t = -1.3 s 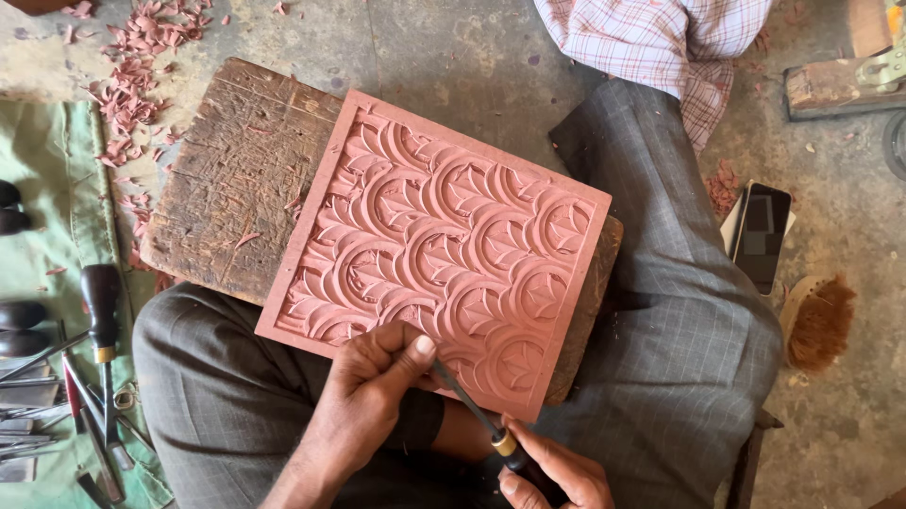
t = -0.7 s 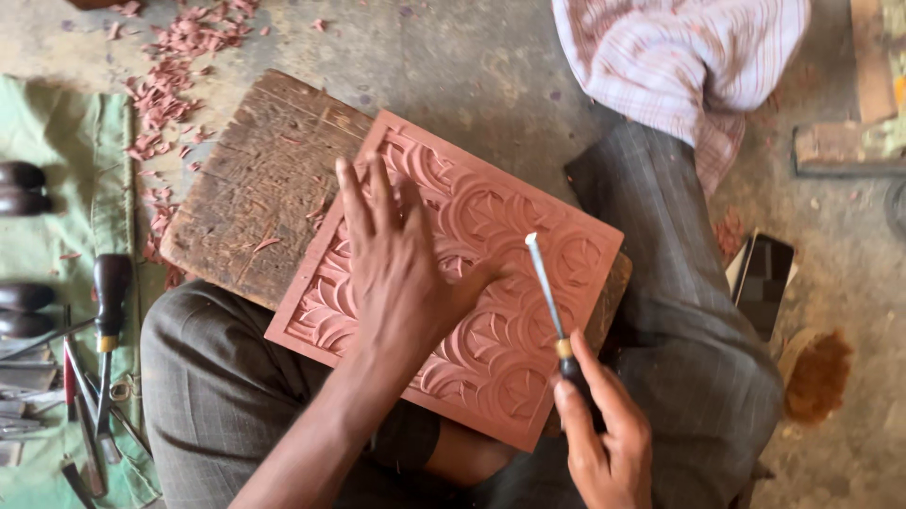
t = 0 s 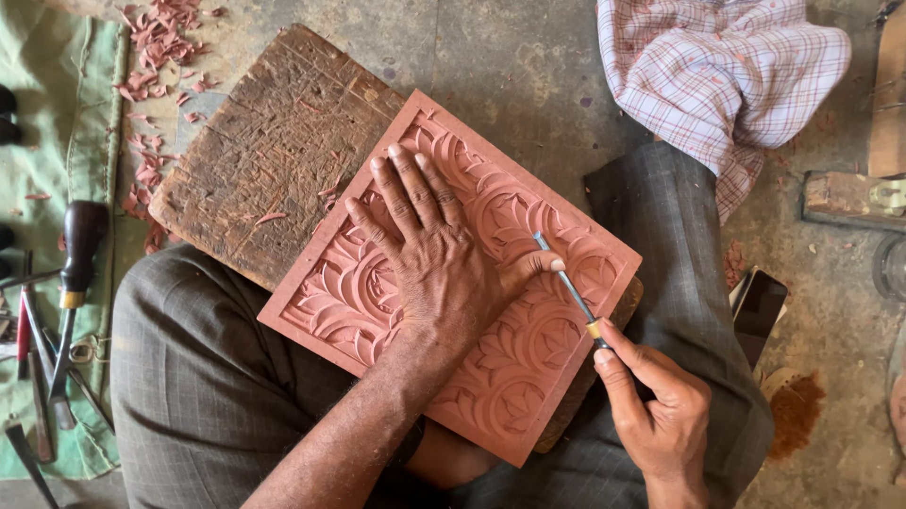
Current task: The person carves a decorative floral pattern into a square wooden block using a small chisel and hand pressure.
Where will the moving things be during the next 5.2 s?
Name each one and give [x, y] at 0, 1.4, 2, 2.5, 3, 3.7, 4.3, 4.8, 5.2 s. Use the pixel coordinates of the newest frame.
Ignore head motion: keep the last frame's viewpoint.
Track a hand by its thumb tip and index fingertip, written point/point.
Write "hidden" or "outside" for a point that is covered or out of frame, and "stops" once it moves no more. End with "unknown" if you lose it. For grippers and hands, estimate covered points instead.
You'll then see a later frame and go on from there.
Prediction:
small chisel with dark handle and brass ferrule: [596, 328] [603, 323] [625, 311] [597, 333] [594, 330] [591, 330] [586, 329] [608, 303] [578, 331]
right hand: [603, 352]/[610, 320] [612, 346]/[618, 314] [627, 349]/[641, 305] [601, 362]/[602, 327] [602, 356]/[604, 322] [597, 357]/[602, 322] [589, 358]/[593, 323] [610, 336]/[624, 300] [582, 358]/[591, 323]

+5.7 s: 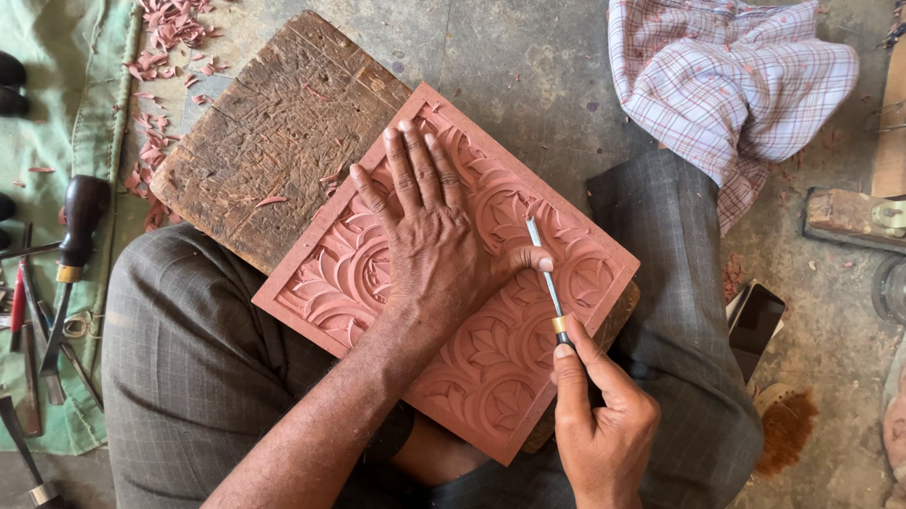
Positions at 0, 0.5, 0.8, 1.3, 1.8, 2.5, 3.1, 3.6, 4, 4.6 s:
small chisel with dark handle and brass ferrule: [561, 324] [586, 298] [559, 328] [548, 324] [582, 298] [536, 322] stops
right hand: [562, 352]/[571, 320] [585, 331]/[598, 294] [561, 356]/[573, 321] [549, 353]/[558, 320] [578, 330]/[598, 289] [533, 353]/[547, 315] stops

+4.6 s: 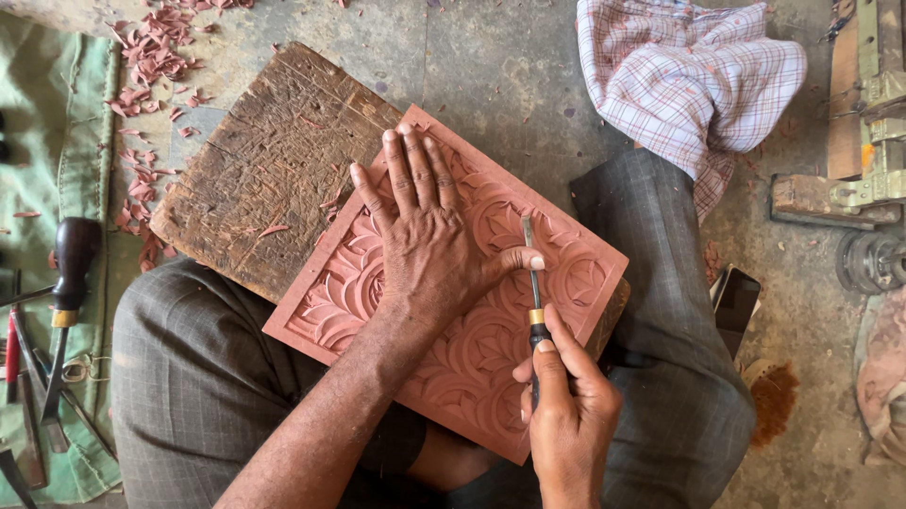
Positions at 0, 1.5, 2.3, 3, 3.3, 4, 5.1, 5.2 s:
square pink carved wooden block: [450, 284] [465, 282] [528, 330] stops
small chisel with dark handle and brass ferrule: [537, 317] [582, 337] [741, 436] [729, 444] [730, 447] [724, 441] [617, 371] [588, 363]
left hand: [544, 259]/[425, 141] [526, 278]/[427, 171] outside outside outside [565, 464]/[541, 472] [306, 372]/[143, 293] [313, 353]/[158, 272]
right hand: [541, 348]/[545, 308] [590, 369]/[592, 328] [734, 462]/[756, 430] [716, 468]/[745, 444] [716, 467]/[743, 445] [711, 460]/[743, 438] [610, 387]/[594, 370] [584, 377]/[567, 367]

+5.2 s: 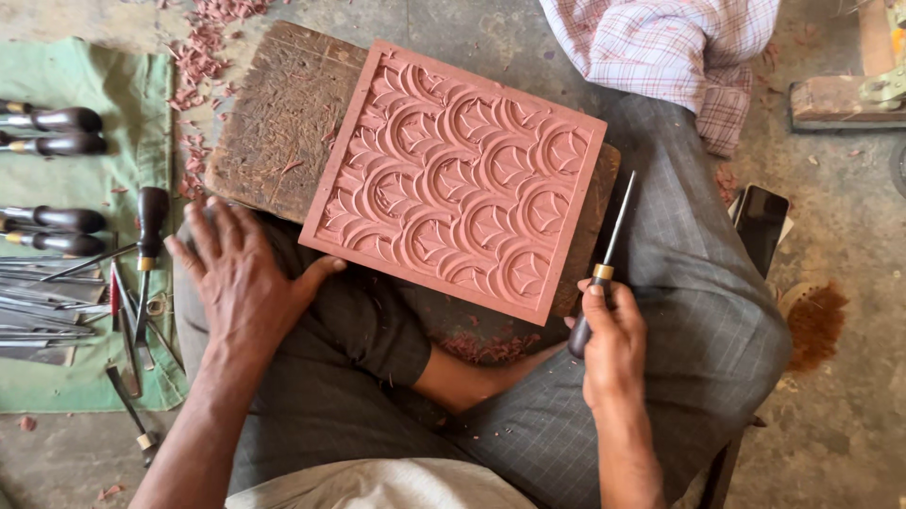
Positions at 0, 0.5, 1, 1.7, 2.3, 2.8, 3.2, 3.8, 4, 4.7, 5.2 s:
square pink carved wooden block: [454, 182] [454, 182] [454, 182] [452, 164] [443, 161] [438, 161] [438, 160] [430, 163] stops
small chisel with dark handle and brass ferrule: [603, 273] [610, 273] [559, 365] [531, 366] [529, 365] [526, 358] [525, 355] [522, 348] [525, 353] [525, 350] [522, 341]
left hand: [341, 268]/[225, 201] [354, 239]/[266, 163] [506, 356]/[468, 298] [511, 293]/[503, 278] [507, 287]/[498, 277] [506, 283]/[499, 277] [506, 279]/[499, 276] [504, 276]/[499, 277] stops
right hand: [597, 284]/[584, 283] [600, 288]/[589, 287] [549, 386]/[571, 347] [530, 388]/[538, 354] [527, 384]/[535, 351] [526, 376]/[534, 345] [525, 372]/[534, 339] [523, 366]/[533, 334] [525, 370]/[534, 337] [526, 367]/[536, 334] [522, 360]/[529, 329]

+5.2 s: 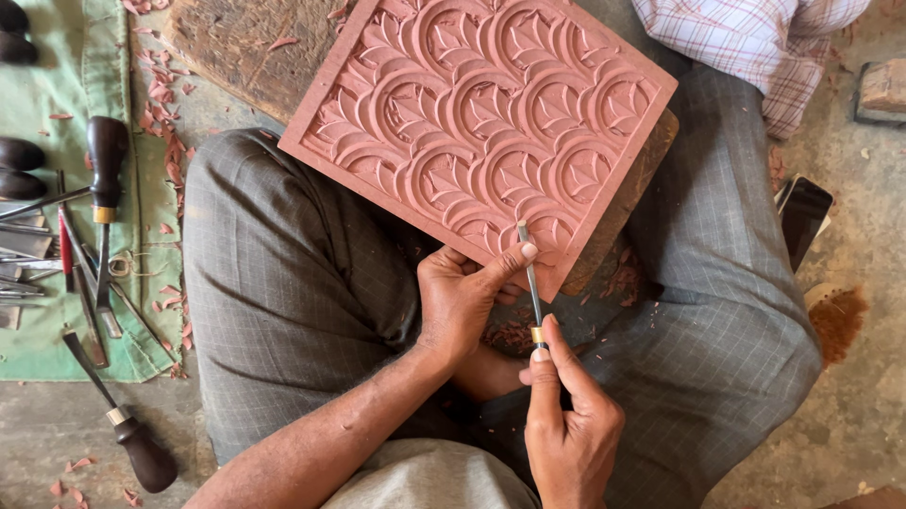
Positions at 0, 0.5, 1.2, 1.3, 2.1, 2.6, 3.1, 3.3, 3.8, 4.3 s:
square pink carved wooden block: [480, 116] [478, 111] [474, 109] [474, 107] [471, 105] [470, 101] [468, 95] [466, 97] [460, 98] [458, 98]
small chisel with dark handle and brass ferrule: [539, 334] [539, 353] [538, 349] [539, 354] [536, 350] [555, 333] [568, 339] [564, 341] [581, 332] [581, 331]
left hand: [525, 252]/[516, 255] [522, 273]/[514, 254] [519, 265]/[509, 250] [520, 267]/[509, 252] [518, 261]/[508, 249] [513, 253]/[508, 244] [521, 278]/[510, 240] [517, 273]/[510, 242] [516, 264]/[505, 243] [516, 261]/[504, 243]
right hand: [539, 355]/[549, 320] [538, 373]/[548, 340] [536, 370]/[545, 335] [537, 373]/[546, 338] [535, 366]/[544, 332] [553, 357]/[567, 318] [572, 365]/[579, 326] [569, 363]/[572, 327] [591, 354]/[589, 319] [591, 351]/[588, 318]

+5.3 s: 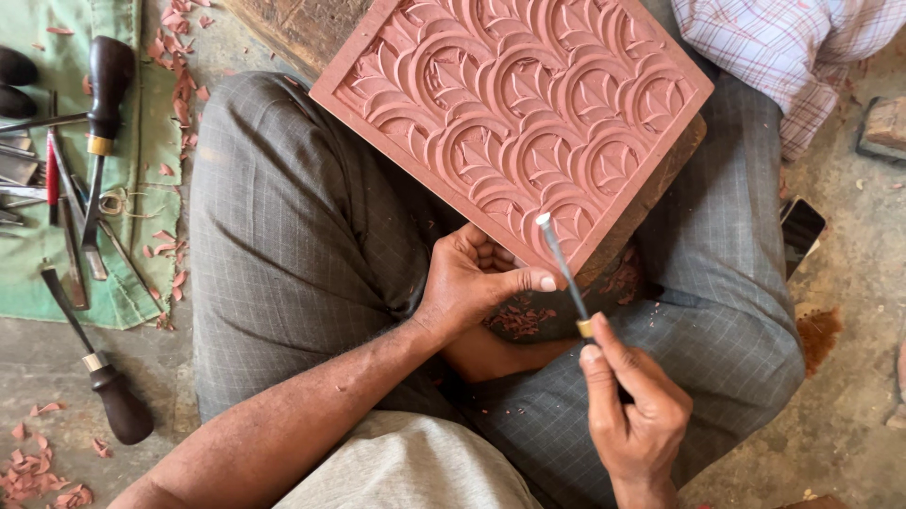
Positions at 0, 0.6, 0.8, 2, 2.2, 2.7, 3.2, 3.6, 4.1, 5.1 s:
small chisel with dark handle and brass ferrule: [586, 327] [578, 338] [577, 338] [564, 336] [562, 334] [578, 319] [560, 338] [556, 333] [578, 321] [553, 334]
left hand: [543, 276]/[530, 240] [538, 264]/[530, 237] [540, 263]/[531, 239] [535, 261]/[529, 237] [536, 255]/[531, 238] [525, 231]/[528, 245] [538, 260]/[535, 239] [540, 255]/[537, 241] [526, 226]/[533, 245] [540, 249]/[540, 242]
right hand: [590, 351]/[599, 316] [582, 359]/[589, 324] [582, 360]/[589, 325] [567, 359]/[576, 325] [561, 355]/[573, 322] [580, 343]/[594, 309] [559, 359]/[572, 325] [557, 354]/[571, 322] [577, 347]/[597, 307] [552, 360]/[564, 323]

